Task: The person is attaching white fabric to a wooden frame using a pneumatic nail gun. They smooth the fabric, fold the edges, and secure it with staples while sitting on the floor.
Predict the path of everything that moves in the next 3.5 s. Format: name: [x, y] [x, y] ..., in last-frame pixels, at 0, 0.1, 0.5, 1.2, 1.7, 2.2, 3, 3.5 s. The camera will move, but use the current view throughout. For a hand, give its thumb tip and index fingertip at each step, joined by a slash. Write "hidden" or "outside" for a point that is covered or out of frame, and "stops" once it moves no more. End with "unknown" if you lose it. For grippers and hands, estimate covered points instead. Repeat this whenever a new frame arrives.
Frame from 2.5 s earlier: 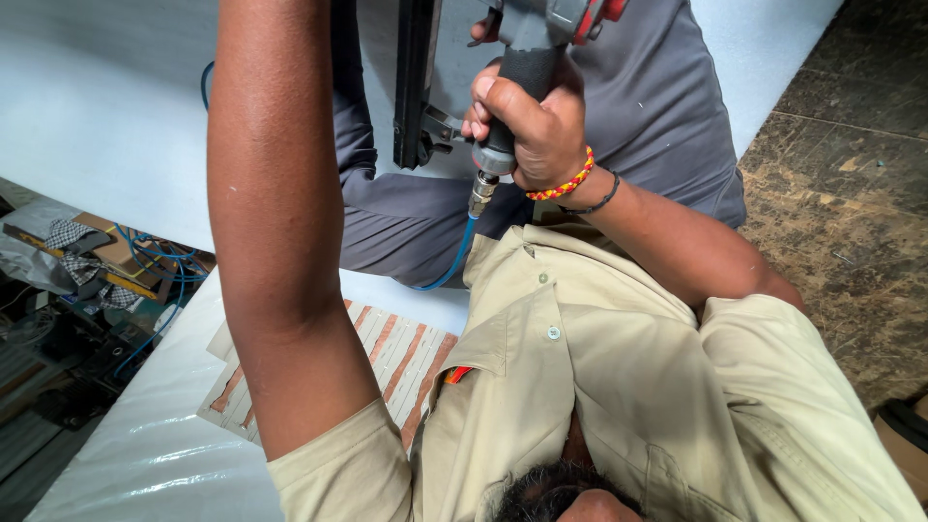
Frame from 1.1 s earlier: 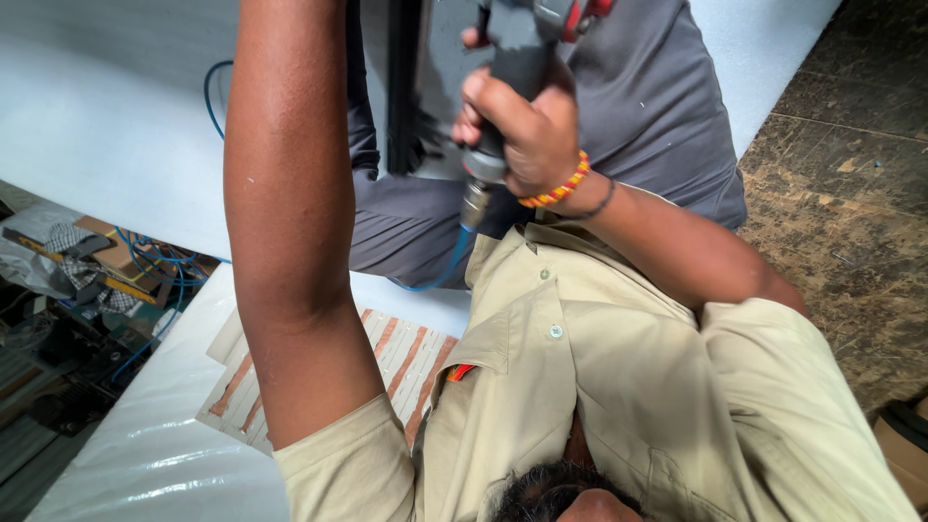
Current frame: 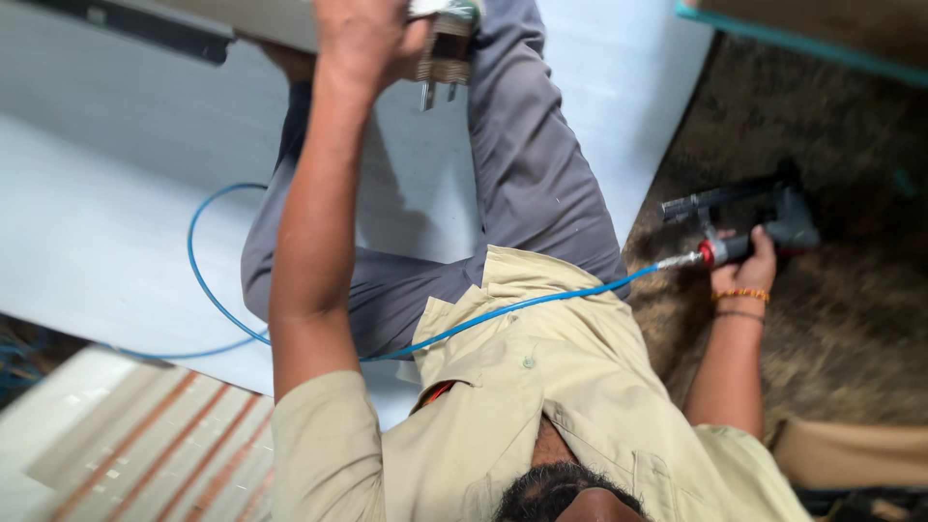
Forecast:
wooden frame covered in white fabric: hidden [325, 31] outside outside outside [282, 36] outside outside
right hand: [762, 225]/[753, 221] [760, 219]/[744, 219] [695, 122]/[709, 119] outside outside [511, 19]/outside outside outside

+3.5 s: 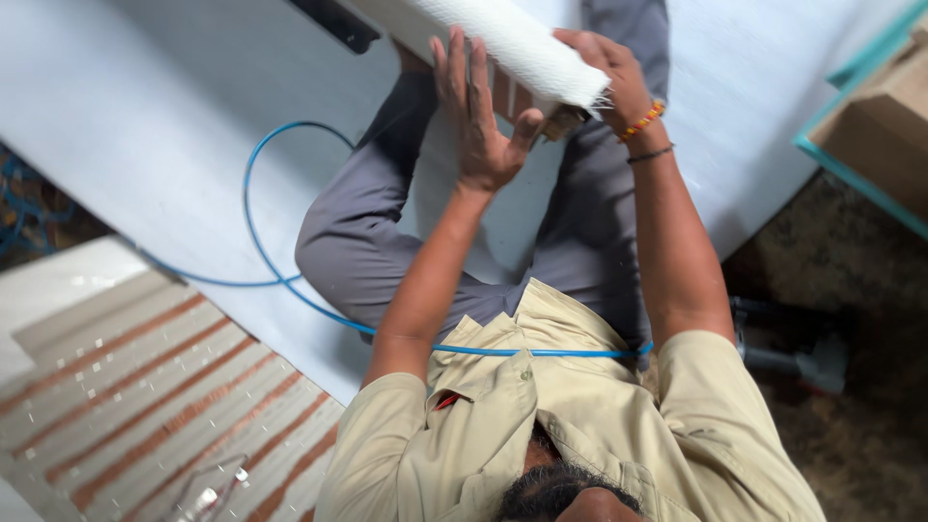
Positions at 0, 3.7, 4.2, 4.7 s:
wooden frame covered in white fabric: [464, 32] hidden hidden [379, 18]

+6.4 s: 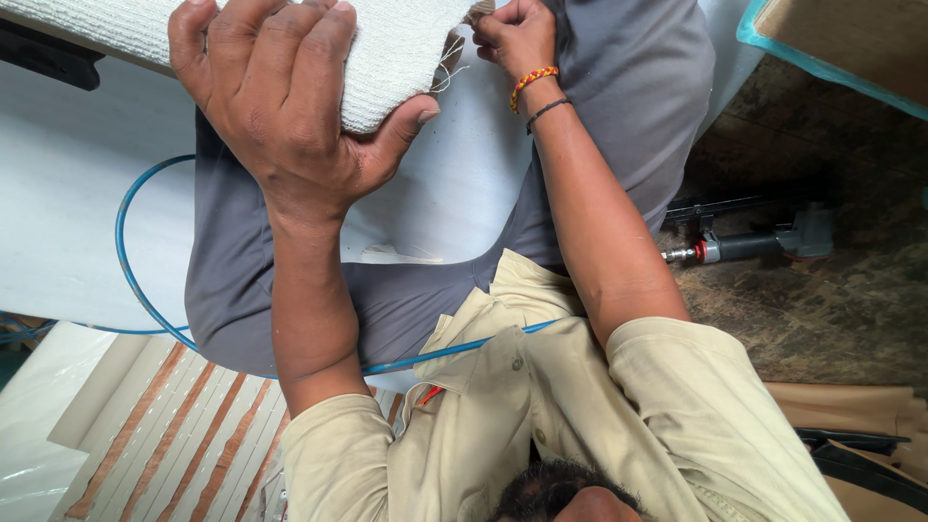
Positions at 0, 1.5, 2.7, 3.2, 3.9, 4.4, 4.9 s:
wooden frame covered in white fabric: [188, 32] [165, 18] outside outside outside outside outside
left hand: [422, 109]/[343, 8] [423, 101]/outside [386, 37]/outside outside outside outside outside
right hand: [479, 22]/[492, 23] [459, 30]/[474, 40] [388, 15]/[396, 18] [366, 2]/outside [355, 27]/[364, 13] [359, 36]/[374, 15] [695, 227]/[687, 229]

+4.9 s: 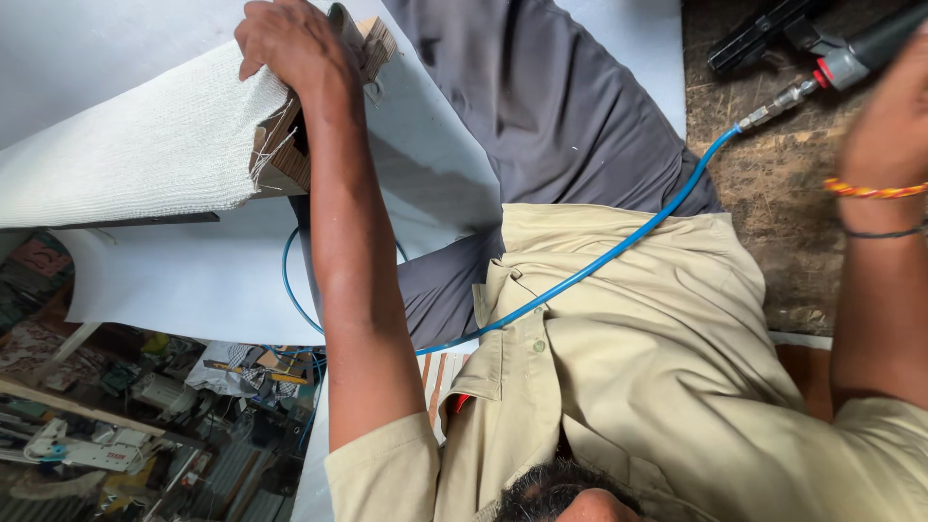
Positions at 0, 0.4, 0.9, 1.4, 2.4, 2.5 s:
pneumatic staple gun with blue hose: [856, 41] [861, 30] [925, 106] [440, 107] [422, 25] [423, 22]
wooden frame covered in white fabric: [152, 152] [147, 148] [172, 133] [186, 129] [199, 141] [198, 144]
left hand: [301, 31]/[277, 25] [298, 10]/[272, 5] outside outside [342, 35]/[328, 30] [345, 35]/[330, 32]
right hand: [880, 36]/[869, 45] outside/[902, 9] outside [462, 34]/[465, 59] [469, 19]/[457, 54] [471, 16]/[458, 52]

